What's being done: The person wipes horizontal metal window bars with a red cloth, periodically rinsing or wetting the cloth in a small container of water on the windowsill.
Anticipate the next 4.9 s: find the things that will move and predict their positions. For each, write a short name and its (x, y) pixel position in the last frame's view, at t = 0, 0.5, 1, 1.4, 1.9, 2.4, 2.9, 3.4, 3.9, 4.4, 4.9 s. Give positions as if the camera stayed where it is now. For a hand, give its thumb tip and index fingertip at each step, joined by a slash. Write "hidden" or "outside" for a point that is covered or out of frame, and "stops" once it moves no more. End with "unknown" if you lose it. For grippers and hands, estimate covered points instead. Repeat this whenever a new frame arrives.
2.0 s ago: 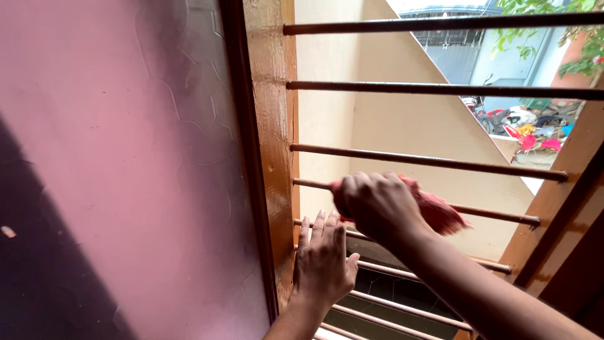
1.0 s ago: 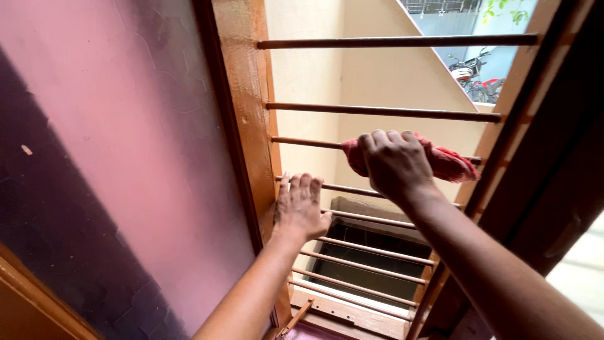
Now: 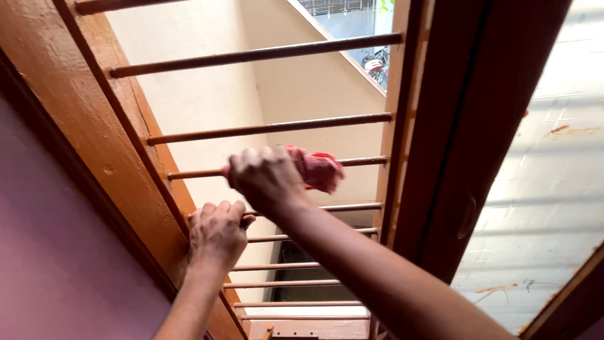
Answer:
red cloth: (296, 169) (340, 166) (346, 170) (279, 178) (226, 184) (311, 182) outside outside outside outside outside
left hand: (251, 215)/(240, 218) (252, 210)/(240, 215) (251, 212)/(244, 222) (235, 221)/(241, 216) (250, 215)/(243, 216) (248, 213)/(246, 215) outside/(402, 314) outside outside outside outside
right hand: (227, 166)/(244, 169) (301, 173)/(294, 153) (315, 174)/(315, 157) (233, 181)/(238, 172) (170, 182)/(190, 184) (315, 205)/(294, 193) (424, 339)/(422, 317) outside outside outside outside

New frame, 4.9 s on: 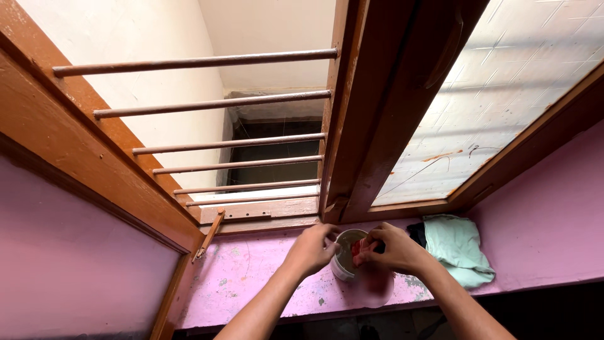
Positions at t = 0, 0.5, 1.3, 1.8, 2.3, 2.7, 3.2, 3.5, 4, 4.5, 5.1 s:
red cloth: (369, 264) (373, 250) (370, 248) (368, 245) (370, 249) (373, 248) (374, 246) (373, 244) (366, 240) (376, 239) (375, 245)
left hand: (337, 245)/(338, 231) (360, 265)/(367, 236) (350, 246)/(357, 236) (358, 258)/(360, 247) (350, 237)/(353, 233) (354, 241)/(358, 232) (360, 237)/(363, 227) (359, 233)/(358, 224) (354, 230)/(357, 226) (344, 217)/(345, 215) (355, 221)/(362, 237)
right hand: (365, 255)/(370, 246) (378, 250)/(373, 232) (383, 241)/(370, 229) (378, 244)/(365, 231) (365, 240)/(362, 235) (367, 240)/(368, 236) (370, 230)/(377, 227) (379, 228)/(380, 222) (377, 238)/(375, 226) (392, 226)/(388, 217) (388, 229)/(388, 224)

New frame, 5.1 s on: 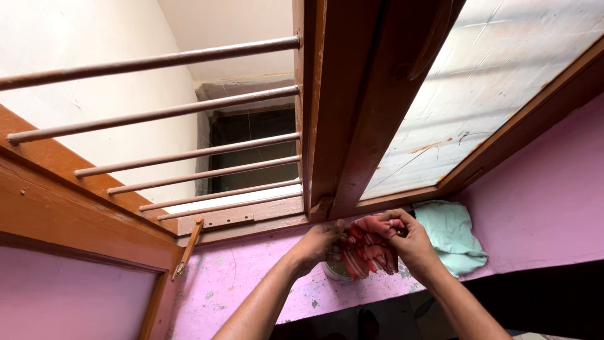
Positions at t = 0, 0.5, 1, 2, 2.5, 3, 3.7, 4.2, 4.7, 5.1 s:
red cloth: (367, 246) (362, 251) (351, 256) (356, 250) (352, 249) (364, 249) (360, 252) (360, 245) (369, 254) (354, 249)
left hand: (344, 222)/(353, 237) (344, 239)/(352, 244) (348, 253)/(350, 259) (350, 251)/(351, 246) (347, 248)/(348, 249) (342, 240)/(350, 242) (349, 262)/(348, 245) (337, 240)/(342, 239) (344, 245)/(338, 236) (334, 233)/(329, 220)
right hand: (380, 228)/(380, 222) (370, 258)/(361, 220) (364, 257)/(349, 243) (367, 258)/(358, 239) (367, 244)/(353, 235) (357, 251)/(356, 254) (367, 267)/(358, 237) (356, 233)/(355, 249) (375, 243)/(367, 248) (378, 214)/(348, 232)

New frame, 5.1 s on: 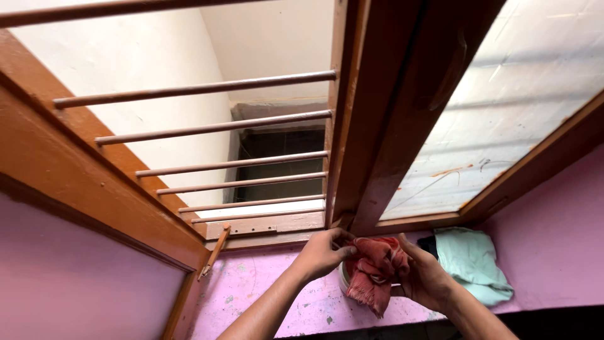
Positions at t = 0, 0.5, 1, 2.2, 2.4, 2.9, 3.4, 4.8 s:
red cloth: (375, 270) (343, 171) (259, 81) (247, 87) (277, 81) (184, 19) (272, 4) (261, 10)
left hand: (356, 252)/(352, 239) (276, 177)/(272, 165) (126, 83)/(106, 54) outside/(88, 9) outside/(92, 15) outside/(103, 29) outside/(102, 35) (93, 13)/(81, 20)
right hand: (400, 238)/(370, 253) (344, 189)/(342, 166) (243, 128)/(236, 57) (244, 104)/(218, 59) (285, 86)/(256, 55) (178, 21)/outside outside (265, 22)/outside

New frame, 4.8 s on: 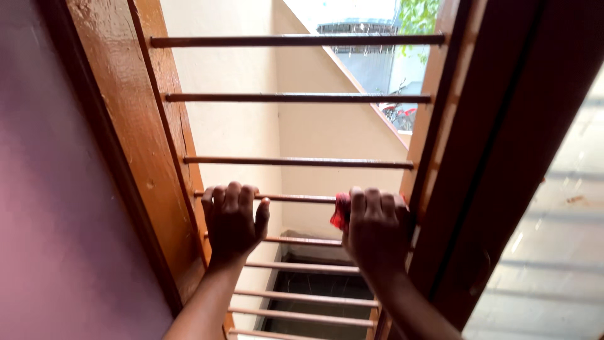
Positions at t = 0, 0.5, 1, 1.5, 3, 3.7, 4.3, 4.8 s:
red cloth: (355, 211) (299, 203) (291, 199) (359, 211) (324, 232) (307, 212) (393, 177) (375, 218)
right hand: (354, 216)/(357, 193) (275, 198)/(277, 187) (267, 205)/(269, 184) (363, 215)/(359, 190) (324, 236)/(318, 217) (295, 212)/(290, 194) (376, 183)/(378, 164) (369, 237)/(371, 221)

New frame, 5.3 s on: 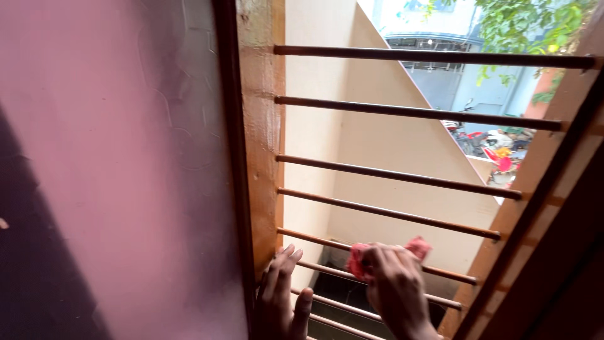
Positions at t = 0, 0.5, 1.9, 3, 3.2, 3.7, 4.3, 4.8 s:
red cloth: (382, 258) hidden (412, 268) (421, 275) (394, 270) (411, 280) (377, 272) (368, 265)
left hand: (309, 289)/(300, 250) (268, 290)/(275, 260) (335, 281)/(333, 242) (353, 282)/(331, 263) (346, 270)/(332, 265) (338, 269)/(327, 269) (338, 265)/(327, 273) (338, 262)/(329, 265)
right hand: (369, 264)/(368, 254) (282, 242)/(289, 232) (411, 263)/(411, 271) (420, 274)/(417, 269) (391, 263)/(388, 263) (401, 271)/(404, 268) (358, 262)/(364, 262) (356, 264)/(359, 261)

